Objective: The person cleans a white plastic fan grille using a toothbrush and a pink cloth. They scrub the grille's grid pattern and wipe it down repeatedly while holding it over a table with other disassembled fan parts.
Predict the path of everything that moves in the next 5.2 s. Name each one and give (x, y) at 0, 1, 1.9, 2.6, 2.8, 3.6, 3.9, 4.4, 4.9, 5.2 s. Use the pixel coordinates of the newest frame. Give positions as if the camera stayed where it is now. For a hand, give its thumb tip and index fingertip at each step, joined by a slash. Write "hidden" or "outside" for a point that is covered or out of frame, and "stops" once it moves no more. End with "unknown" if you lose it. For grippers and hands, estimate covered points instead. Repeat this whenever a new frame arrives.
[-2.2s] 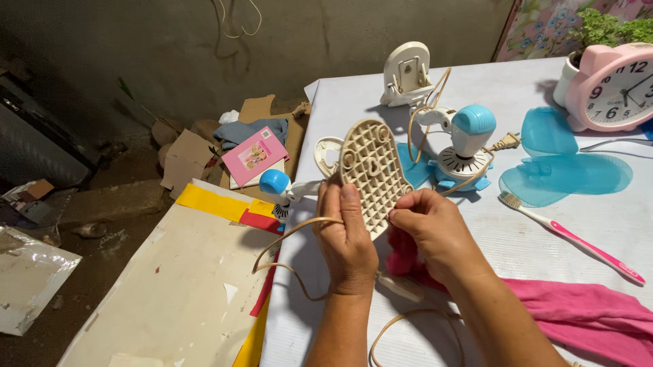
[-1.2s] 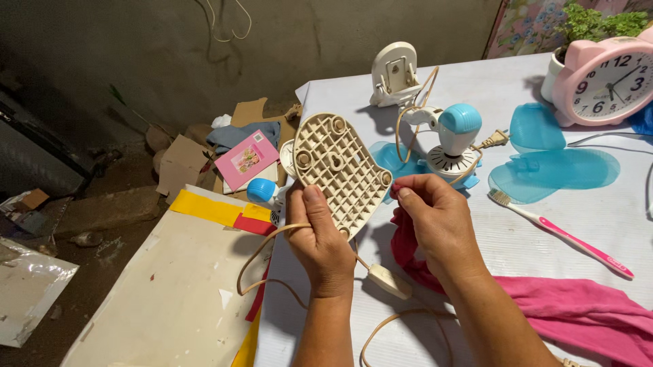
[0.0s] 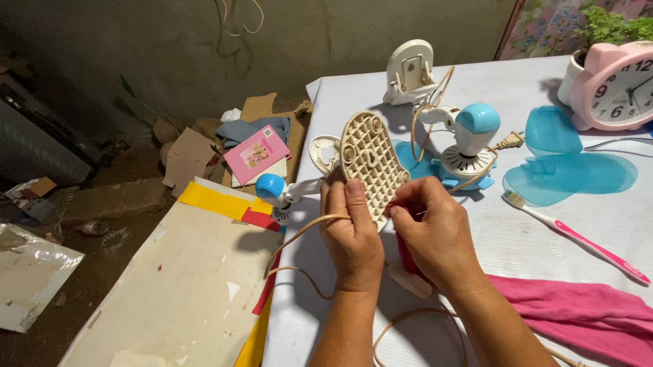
small fan with white grid base and blue motor cap: (371, 167) (387, 171) (355, 166) (374, 167) (381, 171) (354, 166) (343, 165) (342, 165) (363, 166) (366, 164)
left hand: (353, 182)/(362, 186) (370, 182)/(375, 190) (329, 183)/(347, 189) (356, 180)/(364, 189) (362, 182)/(367, 179) (332, 185)/(346, 186) (314, 185)/(334, 184) (307, 186)/(328, 180) (338, 181)/(353, 179) (347, 181)/(360, 183)
right hand: (392, 208)/(398, 199) (413, 204)/(422, 197) (389, 216)/(385, 212) (387, 215)/(398, 207) (390, 215)/(400, 205) (421, 192)/(428, 183) (409, 188)/(404, 186) (393, 198)/(391, 193) (388, 227)/(379, 221) (385, 216)/(391, 213)

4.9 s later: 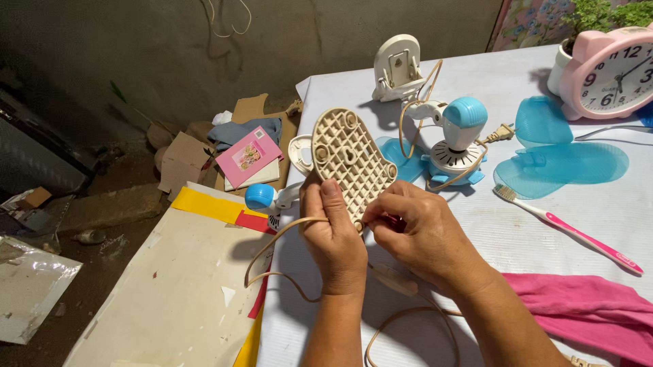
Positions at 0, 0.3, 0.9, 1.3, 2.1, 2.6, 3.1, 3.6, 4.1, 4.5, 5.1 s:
small fan with white grid base and blue motor cap: (352, 166) (356, 163) (358, 167) (315, 170) (368, 192) (391, 200) (388, 195) (384, 173) (374, 169) (373, 164) (369, 171)
pink cloth: (545, 299) (541, 298) (543, 298) (553, 302) (546, 306) (566, 307) (559, 303) (545, 296) (542, 307) (537, 301) (536, 306)
left hand: (326, 183)/(342, 179) (336, 181)/(351, 183) (335, 183)/(344, 183) (276, 193)/(299, 180) (344, 189)/(347, 183) (376, 194)/(370, 193) (370, 191)/(365, 187) (370, 189)/(367, 171) (354, 184)/(352, 164) (356, 185)/(355, 167) (347, 186)/(343, 168)
right hand: (380, 227)/(370, 221) (377, 216)/(383, 213) (374, 223)/(377, 215) (420, 184)/(421, 167) (399, 193)/(397, 166) (447, 166)/(449, 147) (404, 192)/(398, 189) (400, 199)/(401, 184) (378, 204)/(384, 199) (376, 198)/(380, 182) (369, 210)/(367, 214)

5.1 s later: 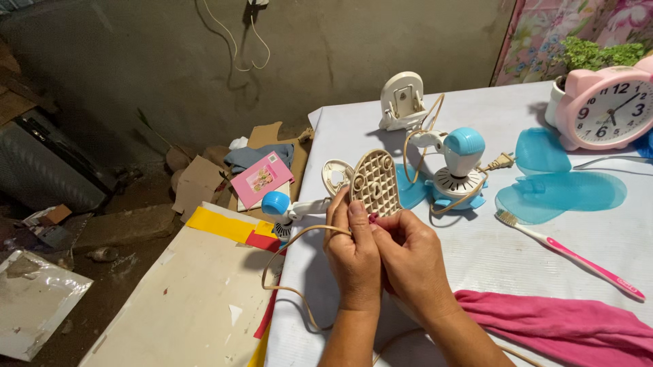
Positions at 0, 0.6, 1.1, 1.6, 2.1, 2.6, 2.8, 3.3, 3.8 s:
pink cloth: (531, 319) (529, 315) (523, 313) (528, 310) (524, 303) (525, 304) (528, 307) (534, 312) (532, 312)
left hand: (353, 205)/(349, 188) (350, 205)/(350, 190) (349, 205)/(351, 190) (345, 204)/(347, 189) (342, 204)/(343, 186) (336, 202)/(345, 186) (343, 202)/(351, 184) (368, 209)/(372, 199) (350, 204)/(357, 193)
right hand: (373, 227)/(372, 231) (371, 224)/(370, 238) (375, 220)/(377, 221) (371, 238)/(370, 246) (384, 219)/(382, 223) (373, 233)/(371, 232) (390, 214)/(386, 213) (391, 212)/(390, 185) (386, 218)/(385, 210)

